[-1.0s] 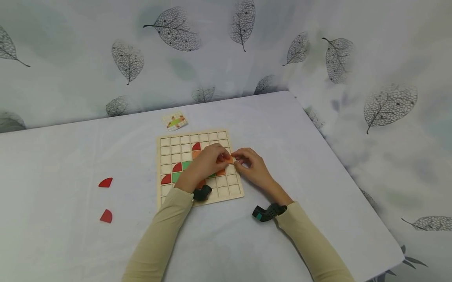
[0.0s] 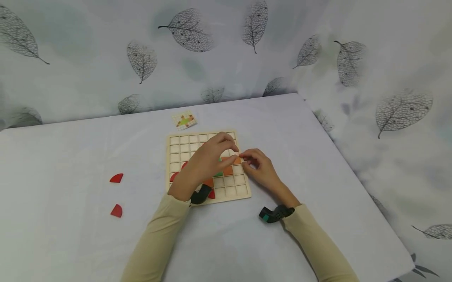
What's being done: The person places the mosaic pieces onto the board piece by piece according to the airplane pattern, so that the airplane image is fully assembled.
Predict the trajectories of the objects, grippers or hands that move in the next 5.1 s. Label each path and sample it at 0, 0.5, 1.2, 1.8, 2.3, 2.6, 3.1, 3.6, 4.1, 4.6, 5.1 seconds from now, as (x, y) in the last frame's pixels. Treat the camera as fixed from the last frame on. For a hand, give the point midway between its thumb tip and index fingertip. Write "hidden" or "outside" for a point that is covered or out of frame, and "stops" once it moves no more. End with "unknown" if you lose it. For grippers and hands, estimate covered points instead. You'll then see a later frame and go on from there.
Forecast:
red quarter-circle tile: (117, 179) (117, 179) (117, 179) (117, 179) hidden hidden hidden (116, 178) (117, 178) (118, 174) (123, 167)
left hand: (238, 156) (221, 159) (199, 163) (175, 164) (156, 165) (146, 167) (130, 170) (122, 177) (120, 181) (121, 178) (125, 171)

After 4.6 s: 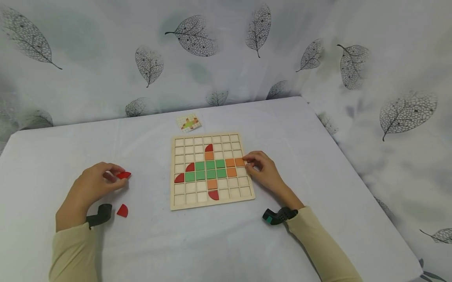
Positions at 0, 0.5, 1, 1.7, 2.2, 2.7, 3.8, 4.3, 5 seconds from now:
red quarter-circle tile: (124, 175) (130, 168) (141, 163) (163, 153) (176, 148) (194, 146) (225, 152) (235, 153) (237, 154)
left hand: (127, 179) (131, 171) (143, 166) (164, 156) (178, 151) (196, 150) (227, 154) (237, 155) (240, 156)

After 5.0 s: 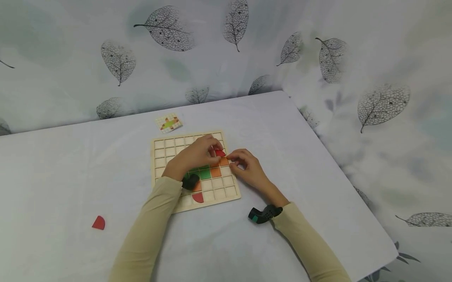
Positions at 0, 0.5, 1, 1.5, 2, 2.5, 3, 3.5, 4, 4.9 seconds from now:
left hand: (222, 156) (224, 154) (224, 153) (222, 153) (217, 154) (200, 155) (186, 167) (166, 175) (147, 181) (112, 203)

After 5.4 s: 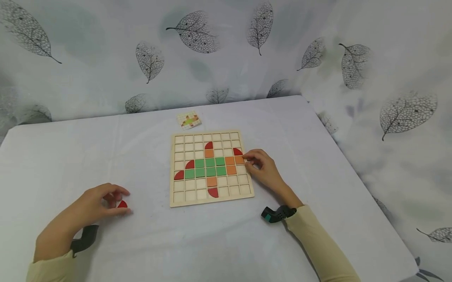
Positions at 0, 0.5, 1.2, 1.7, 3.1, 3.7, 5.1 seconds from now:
red quarter-circle tile: (122, 206) (124, 205) (131, 200) (144, 194) (179, 174) (199, 173) (239, 170)
left hand: (130, 206) (128, 207) (134, 203) (146, 198) (180, 178) (202, 176) (241, 173)

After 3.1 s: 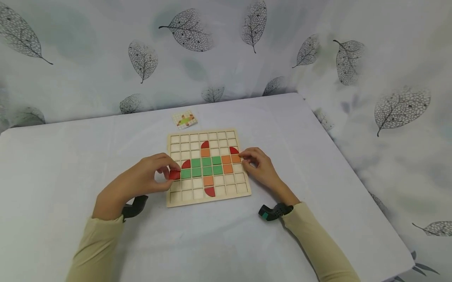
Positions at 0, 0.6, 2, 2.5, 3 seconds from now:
red quarter-circle tile: (174, 175) (194, 173) (235, 169) stops
left hand: (176, 178) (197, 176) (237, 172) stops

